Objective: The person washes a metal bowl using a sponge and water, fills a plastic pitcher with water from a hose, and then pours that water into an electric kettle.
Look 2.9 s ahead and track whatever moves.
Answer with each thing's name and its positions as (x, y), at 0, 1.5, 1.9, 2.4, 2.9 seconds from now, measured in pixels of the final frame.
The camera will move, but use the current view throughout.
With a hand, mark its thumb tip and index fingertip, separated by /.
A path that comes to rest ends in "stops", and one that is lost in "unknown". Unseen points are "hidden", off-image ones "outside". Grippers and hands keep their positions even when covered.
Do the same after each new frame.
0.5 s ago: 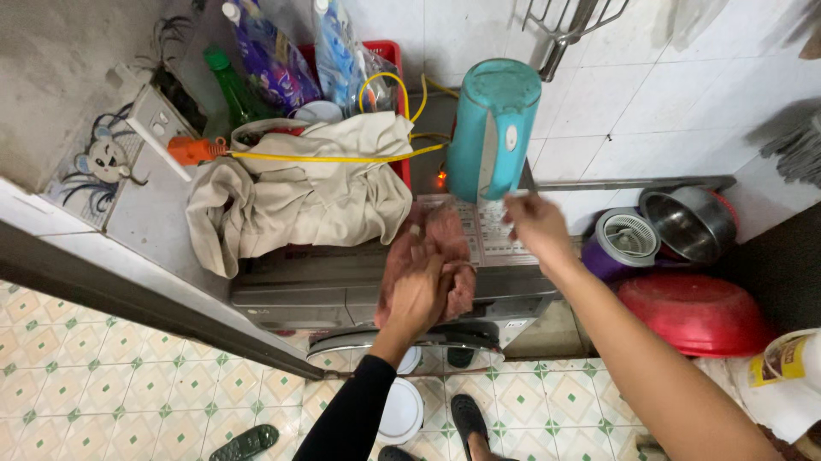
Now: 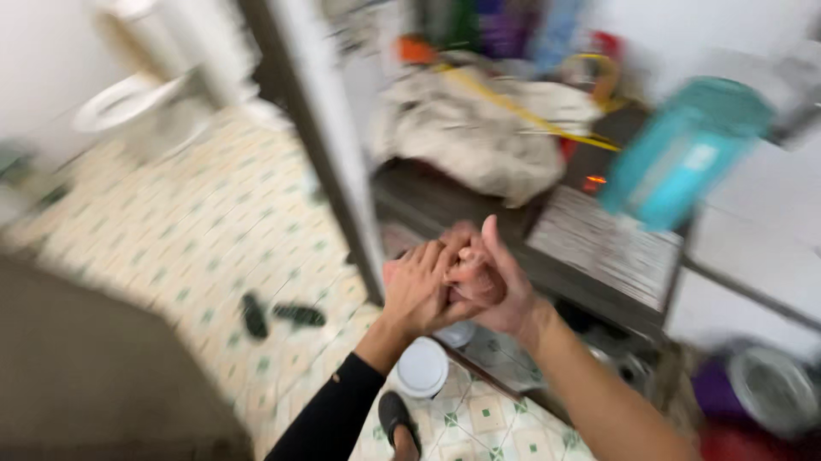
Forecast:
pinkish-brown cloth rag: (459, 269) (578, 222) (536, 380) hidden hidden
left hand: (483, 304)/(465, 245) (411, 352)/(409, 335) outside unknown
right hand: (494, 229)/(443, 265) (534, 244)/(552, 220) outside/(210, 451) outside unknown

